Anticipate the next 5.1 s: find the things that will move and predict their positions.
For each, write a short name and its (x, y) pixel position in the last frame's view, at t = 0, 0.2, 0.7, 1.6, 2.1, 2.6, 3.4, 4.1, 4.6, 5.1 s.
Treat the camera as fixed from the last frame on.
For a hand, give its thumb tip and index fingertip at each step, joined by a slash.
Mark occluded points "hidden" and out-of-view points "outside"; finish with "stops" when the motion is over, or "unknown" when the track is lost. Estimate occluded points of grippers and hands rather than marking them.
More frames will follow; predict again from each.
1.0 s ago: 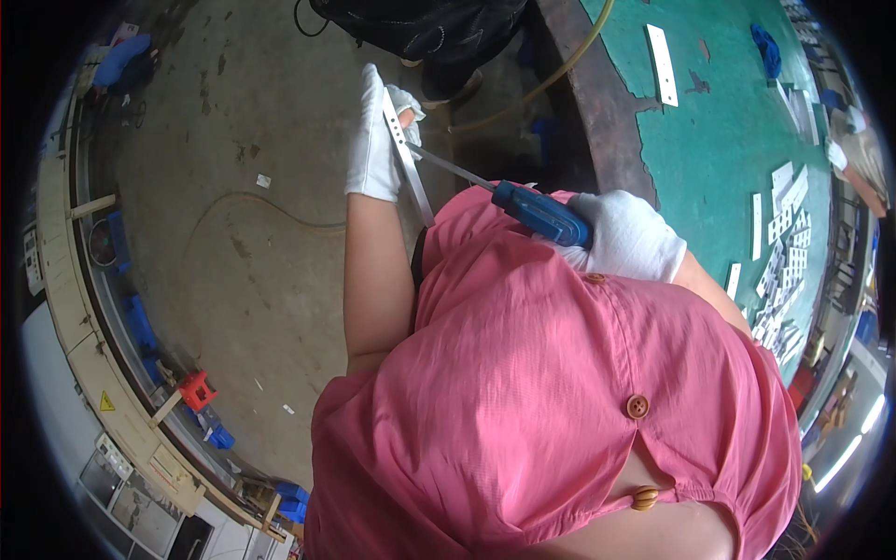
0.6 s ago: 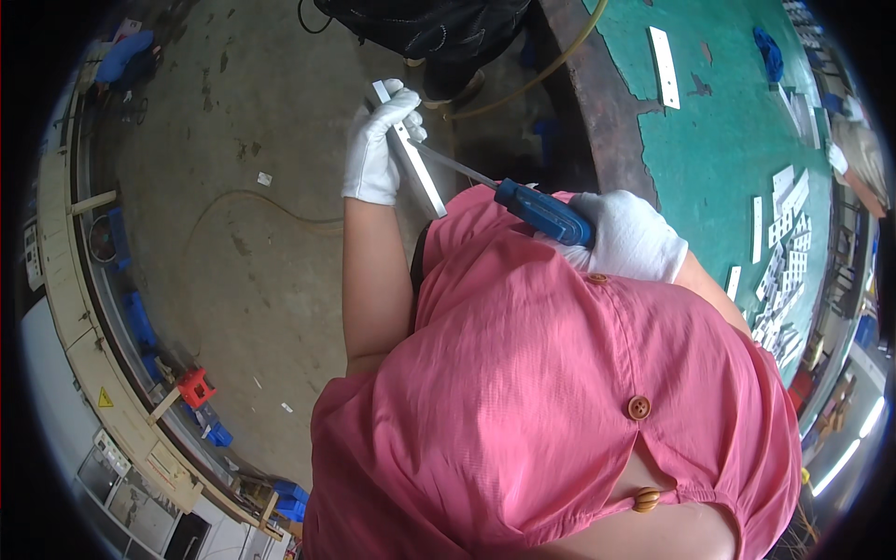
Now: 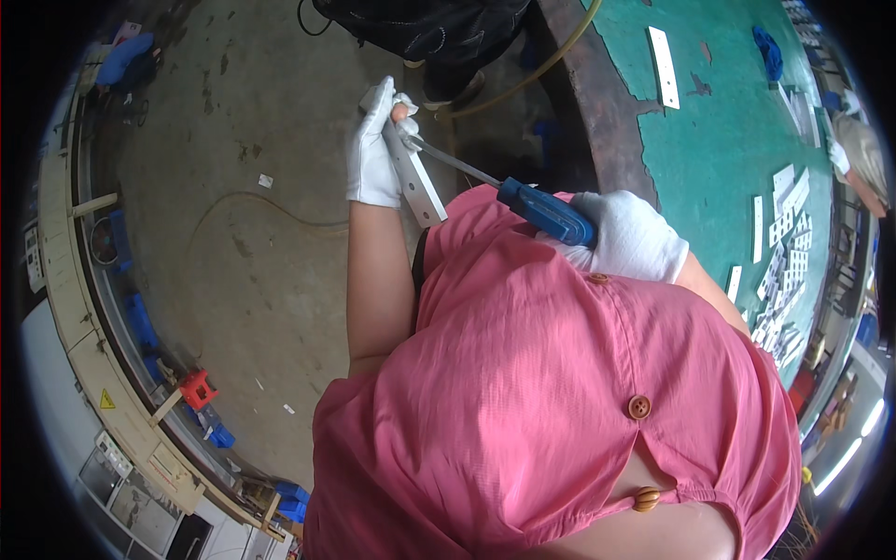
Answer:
silver metal plate with holes: (406, 162) (402, 163) (401, 166) (361, 124) (384, 125) (378, 124) (414, 136) (404, 156) (411, 160) (405, 152)
blue air blow gun: (533, 206) (535, 206) (531, 210) (533, 206) (532, 206) (535, 199) (530, 183) (545, 194) stops
left hand: (385, 85)/(398, 91) (368, 80)/(390, 92) (371, 80)/(396, 93) (270, 103)/(308, 66) (289, 98)/(328, 63) (283, 103)/(317, 65) (297, 113)/(413, 61) (344, 75)/(387, 83) (375, 69)/(396, 73) (305, 82)/(402, 75)
right hand: (537, 248)/(567, 224) (538, 247)/(564, 223) (542, 252)/(562, 230) (543, 246)/(570, 228) (543, 247)/(567, 223) (540, 240)/(566, 218) (529, 224)/(560, 207) (543, 238)/(564, 213) stops

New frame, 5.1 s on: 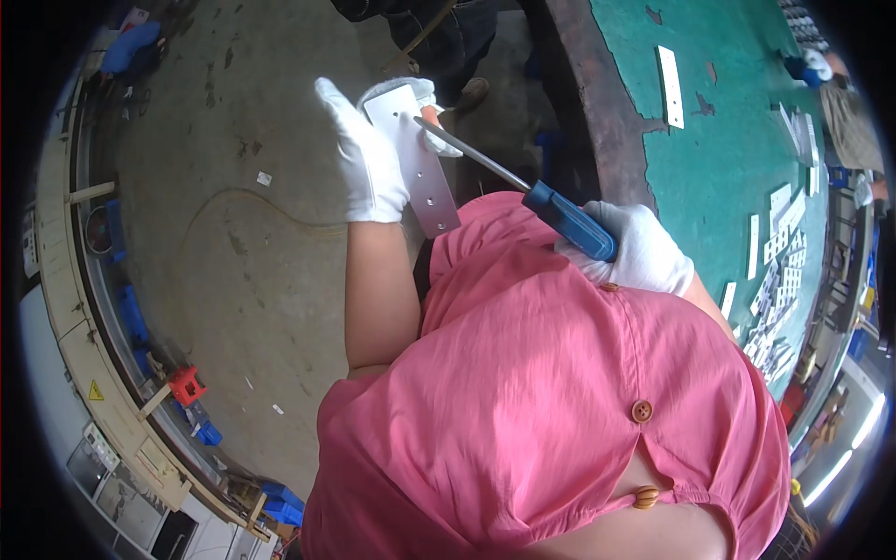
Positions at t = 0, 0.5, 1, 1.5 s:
silver metal plate with holes: (417, 161) (415, 165) (396, 156) (486, 115)
blue air blow gun: (557, 213) (563, 212) (578, 214) (653, 146)
left hand: (319, 84)/(417, 83) (299, 89)/(425, 77) (284, 81)/(396, 66) outside/(532, 17)
right hand: (555, 256)/(571, 231) (556, 256)/(573, 231) (566, 260)/(574, 230) (642, 168)/(637, 184)

